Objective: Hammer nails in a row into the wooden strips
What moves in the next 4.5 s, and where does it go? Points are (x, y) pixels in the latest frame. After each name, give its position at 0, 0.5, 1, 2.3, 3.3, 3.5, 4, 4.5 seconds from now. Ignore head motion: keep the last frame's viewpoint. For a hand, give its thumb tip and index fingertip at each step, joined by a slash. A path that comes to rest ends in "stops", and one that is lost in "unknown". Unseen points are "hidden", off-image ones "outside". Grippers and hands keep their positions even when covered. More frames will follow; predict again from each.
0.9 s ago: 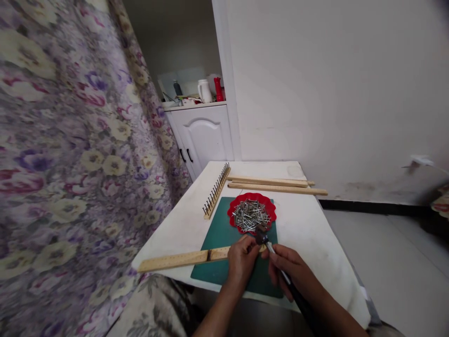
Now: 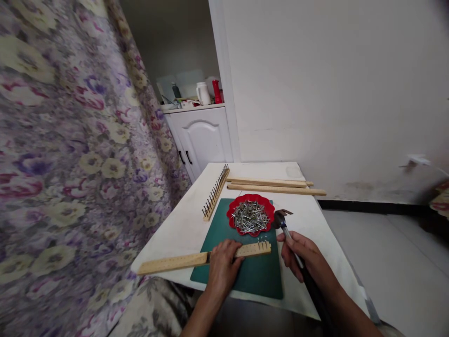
claw hammer with black handle: (296, 257) (298, 254) (294, 255) (290, 259) (288, 261) (288, 261) (279, 267) (277, 267)
steel nail: hidden hidden hidden (264, 243) (260, 240) (259, 240) (256, 239) (255, 240)
left hand: (241, 258)/(243, 248) (246, 252)/(247, 245) (242, 220)/(246, 222) (266, 245)/(263, 245) (256, 240)/(258, 243) stops
right hand: (287, 236)/(281, 241) (289, 232)/(282, 238) (285, 235)/(278, 239) (276, 242)/(276, 240) (276, 238)/(278, 248) (277, 238)/(276, 246) (267, 246)/(261, 252) (265, 246)/(261, 251)

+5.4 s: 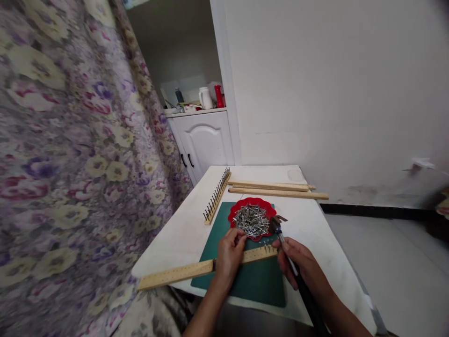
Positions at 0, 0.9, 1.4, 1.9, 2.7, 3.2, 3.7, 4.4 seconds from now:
claw hammer with black handle: (293, 264) (288, 264) (291, 266) (292, 267) (290, 267) (285, 276) (284, 278) (295, 266)
steel nail: hidden (238, 221) (267, 247) (263, 243) (263, 248) stops
left hand: (245, 237)/(246, 238) (241, 226)/(243, 229) (268, 250)/(267, 250) (260, 244)/(259, 245) (261, 249)/(262, 254) stops
right hand: (283, 241)/(276, 246) (276, 243)/(274, 249) (277, 246)/(276, 243) (277, 244)/(277, 245) (277, 247)/(277, 250) (272, 257)/(268, 264) (271, 257)/(266, 264) (285, 242)/(278, 248)

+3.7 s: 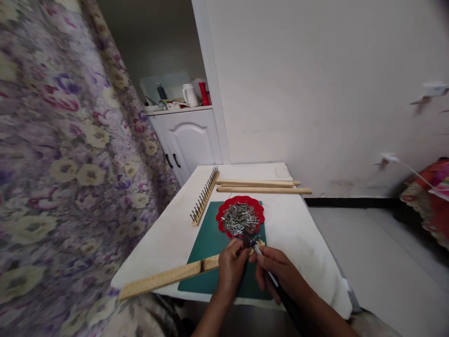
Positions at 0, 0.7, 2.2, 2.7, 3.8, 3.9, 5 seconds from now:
claw hammer with black handle: (270, 273) (280, 261) (278, 258) (276, 263) (276, 260) (275, 260) (264, 271)
right hand: (257, 254)/(253, 262) (271, 239)/(265, 245) (268, 237)/(264, 244) (260, 246)/(262, 244) (264, 243)/(265, 244) (262, 245)/(264, 246) (252, 251)/(250, 257)

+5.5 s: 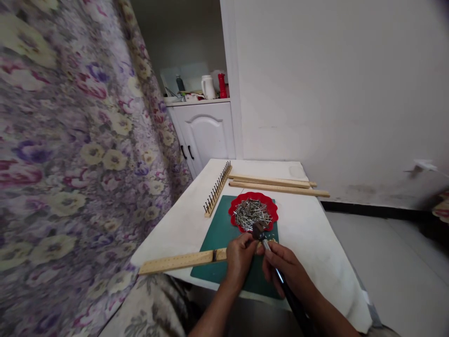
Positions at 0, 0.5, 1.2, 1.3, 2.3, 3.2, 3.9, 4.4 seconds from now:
claw hammer with black handle: (277, 270) (283, 264) (285, 263) (285, 263) (290, 263) (283, 271) (286, 269) (283, 272)
steel nail: hidden hidden hidden (238, 213) (257, 243) stops
left hand: (255, 243)/(257, 246) (247, 238)/(250, 238) (239, 217)/(241, 219) (236, 220)/(240, 221) (257, 245)/(258, 248) (256, 246)/(258, 252) stops
right hand: (264, 250)/(261, 254) (273, 246)/(268, 249) (274, 243)/(269, 250) (275, 243)/(270, 249) (278, 242)/(273, 246) (270, 253)/(265, 261) (275, 251)/(270, 256) (272, 254)/(267, 258)

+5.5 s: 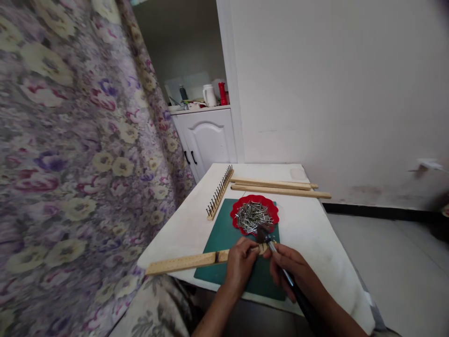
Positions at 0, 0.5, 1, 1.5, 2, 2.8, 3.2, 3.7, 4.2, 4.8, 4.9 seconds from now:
claw hammer with black handle: (283, 269) (302, 255) (297, 254) (297, 255) (291, 258) (290, 263) (294, 259) (293, 260) (283, 266) stops
steel nail: hidden hidden hidden hidden (259, 233) (261, 251) (260, 241) stops
left hand: (255, 250)/(258, 252) (246, 258)/(249, 249) (245, 238)/(249, 236) (248, 222)/(249, 228) (263, 236)/(261, 233) (262, 254)/(263, 259) (260, 240)/(260, 242) (261, 240)/(262, 242) (260, 243)/(263, 245) stops
right hand: (273, 250)/(268, 257) (295, 233)/(287, 238) (291, 233)/(283, 238) (288, 235)/(281, 240) (276, 241)/(277, 239) (277, 248)/(276, 246) (283, 242)/(282, 243) (282, 243)/(280, 244) (272, 244)/(265, 251) stops

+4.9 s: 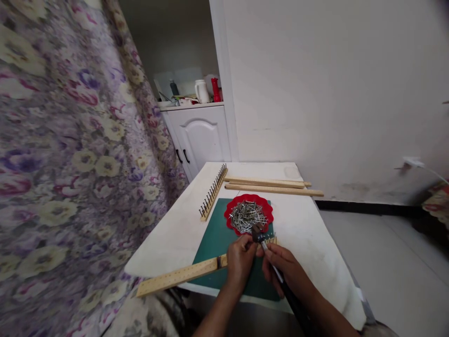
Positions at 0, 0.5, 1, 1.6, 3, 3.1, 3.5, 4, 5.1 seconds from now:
claw hammer with black handle: (276, 269) (290, 262) (288, 261) (288, 260) (287, 262) (287, 262) (286, 264) (289, 262) (282, 272)
steel nail: hidden hidden hidden hidden (262, 242) (263, 245) (254, 251) (257, 245) (258, 246)
left hand: (255, 244)/(258, 247) (255, 244)/(257, 244) (239, 238)/(244, 238) (244, 227)/(245, 231) (260, 245)/(258, 242) (262, 249)/(262, 248) (255, 254)/(258, 258) (256, 245)/(259, 249) (257, 247)/(258, 254)
right hand: (266, 249)/(259, 253) (280, 238)/(272, 243) (280, 238)/(271, 244) (280, 240)/(272, 245) (272, 246)/(271, 241) (272, 247)/(271, 242) (273, 244)/(272, 245) (275, 244)/(276, 245) (271, 251)/(266, 257)

